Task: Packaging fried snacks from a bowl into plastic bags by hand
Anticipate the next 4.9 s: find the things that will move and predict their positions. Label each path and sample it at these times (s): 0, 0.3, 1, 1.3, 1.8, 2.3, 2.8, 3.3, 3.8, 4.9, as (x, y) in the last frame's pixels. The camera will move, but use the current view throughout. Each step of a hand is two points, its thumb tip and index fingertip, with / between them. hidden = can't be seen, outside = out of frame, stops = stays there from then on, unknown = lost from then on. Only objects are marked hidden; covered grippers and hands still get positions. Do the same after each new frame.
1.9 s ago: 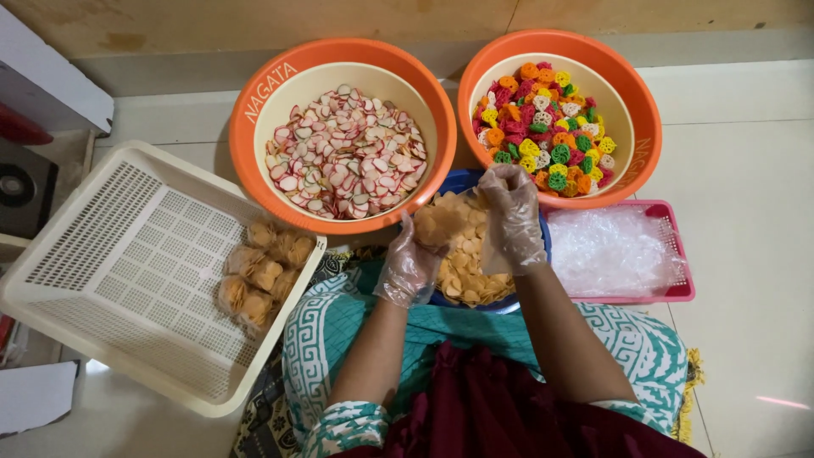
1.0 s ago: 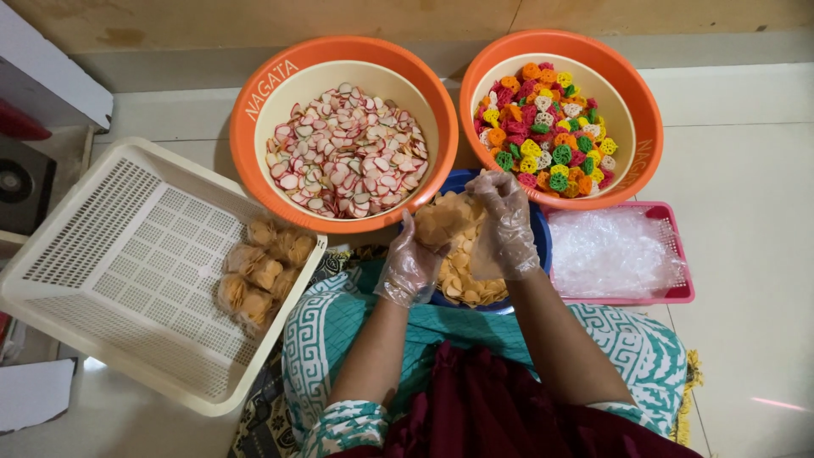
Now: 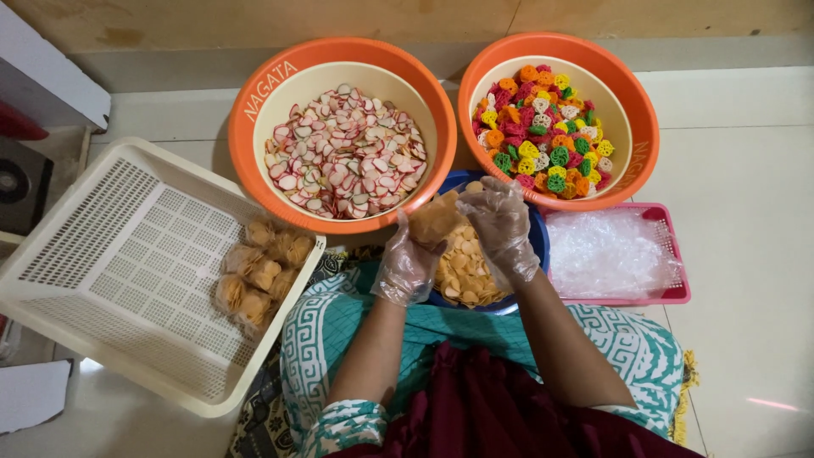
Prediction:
handful of tan crackers: hidden hidden hidden hidden hidden hidden hidden (485, 230) (481, 192) hidden
right hand: (458, 206)/(462, 195) (459, 212)/(459, 203) (464, 199)/(465, 203) (471, 206)/(461, 208) (484, 190)/(485, 184) (428, 277)/(439, 258) (458, 268)/(464, 271) (484, 235)/(495, 238) (452, 200)/(462, 177) (436, 225)/(440, 209)

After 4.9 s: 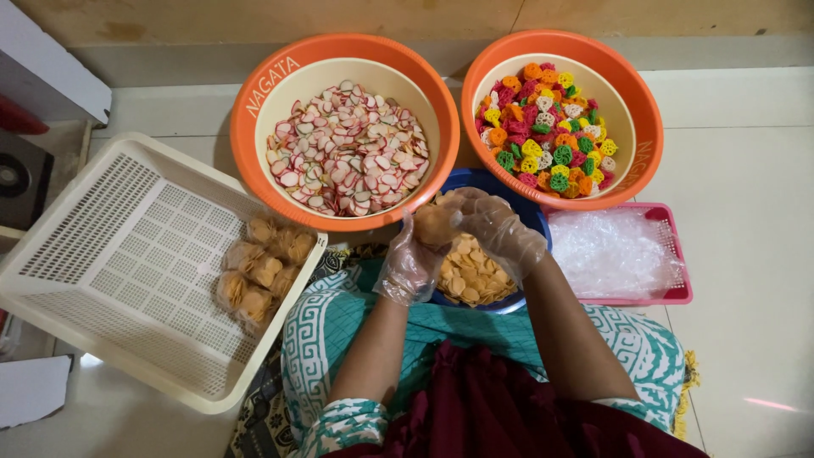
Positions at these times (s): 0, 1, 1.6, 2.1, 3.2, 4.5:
clear plastic snack bag: (436, 223) (427, 216) (430, 215) (433, 217) (435, 219) (503, 227)
left hand: (406, 206)/(432, 210) (401, 212)/(421, 207) (397, 208)/(423, 205) (399, 206)/(426, 202) (403, 212)/(421, 211) (489, 217)/(482, 190)
right hand: (440, 224)/(443, 207) (452, 268)/(462, 261) (461, 269)/(466, 269) (477, 242)/(472, 223) (467, 203)/(464, 200) (534, 196)/(508, 193)

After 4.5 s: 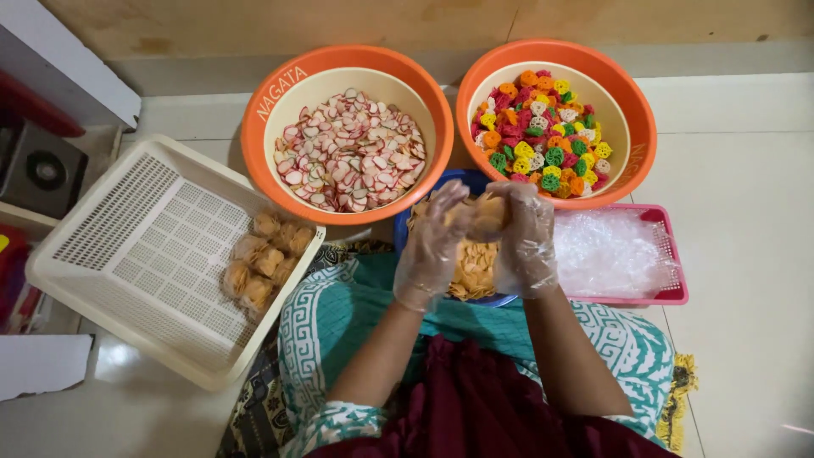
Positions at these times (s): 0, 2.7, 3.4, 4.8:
clear plastic snack bag: (478, 216) (253, 336) (233, 315) (242, 331)
left hand: (463, 206)/(461, 184) (203, 346)/(205, 348) (221, 330)/(206, 334) (591, 254)/(574, 227)
right hand: (505, 187)/(483, 185) (222, 315)/(233, 317) (268, 319)/(256, 313) (585, 249)/(583, 257)

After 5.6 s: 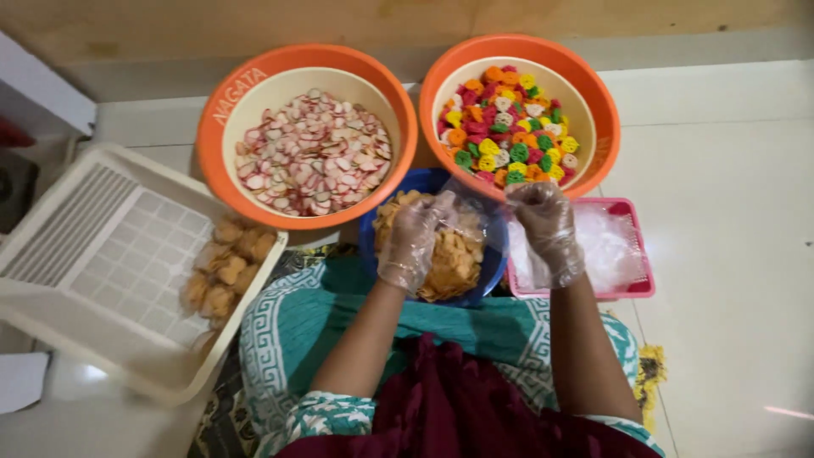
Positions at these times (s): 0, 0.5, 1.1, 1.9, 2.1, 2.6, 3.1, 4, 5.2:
clear plastic snack bag: (473, 210) (419, 202) (418, 212) (417, 228) (418, 218) (400, 212) (393, 211) (394, 211) (403, 226)
left hand: (451, 206)/(447, 197) (386, 198)/(385, 199) (417, 206)/(407, 216) (426, 226)/(420, 226) (408, 214)/(406, 218) (391, 211)/(383, 216) (400, 203)/(385, 213) (400, 203)/(387, 213) (435, 217)/(429, 228)
right hand: (508, 204)/(511, 191) (440, 223)/(445, 214) (421, 211)/(427, 211) (413, 225)/(415, 228) (435, 208)/(437, 221) (418, 262)/(429, 252) (434, 271)/(445, 274) (429, 268)/(441, 265) (427, 223)/(436, 214)

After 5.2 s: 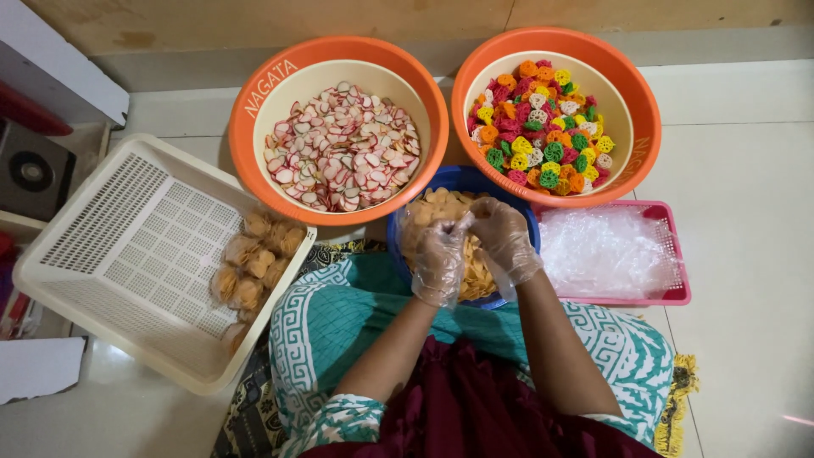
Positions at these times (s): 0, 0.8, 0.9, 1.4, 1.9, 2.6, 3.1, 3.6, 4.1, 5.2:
clear plastic snack bag: (435, 225) (441, 222) (441, 223) (442, 226) (449, 218) (434, 218) (423, 222) (419, 224) (418, 226) (424, 228)
left hand: (469, 217)/(461, 228) (474, 220)/(476, 225) (473, 218)/(475, 222) (466, 223)/(465, 219) (449, 217)/(448, 217) (399, 203)/(419, 215) (374, 207)/(411, 213) (393, 208)/(406, 215) (393, 208)/(408, 218) (399, 209)/(416, 215)
right hand: (459, 222)/(468, 214) (470, 212)/(476, 192) (471, 210)/(476, 191) (468, 217)/(471, 201) (466, 227)/(471, 220) (453, 226)/(450, 203) (454, 239)/(462, 222) (437, 266)/(450, 266) (448, 269)/(451, 268) (453, 220)/(454, 205)

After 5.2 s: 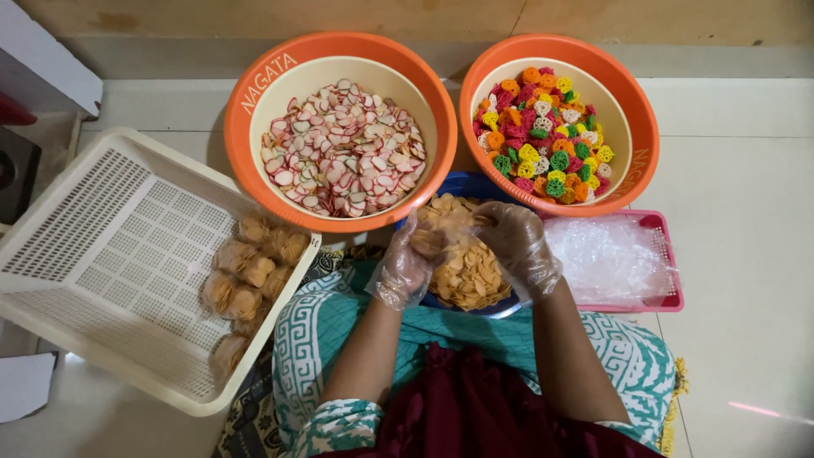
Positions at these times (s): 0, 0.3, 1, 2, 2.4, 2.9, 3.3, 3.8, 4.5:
clear plastic snack bag: (440, 237) (440, 235) (433, 234) (433, 234) (433, 233) (439, 235) (438, 233) (437, 232) (427, 226)
left hand: (413, 216)/(429, 222) (411, 217)/(429, 222) (408, 215)/(424, 220) (406, 217)/(419, 221) (407, 216)/(421, 220) (410, 215)/(427, 223) (412, 215)/(429, 222) (413, 214)/(427, 219) (397, 207)/(412, 213)
right hand: (472, 229)/(473, 214) (470, 228)/(471, 215) (485, 208)/(486, 202) (468, 268)/(476, 263) (478, 246)/(483, 239) (479, 207)/(486, 195) (467, 221)/(464, 203) (468, 218)/(465, 202) (447, 245)/(450, 237)

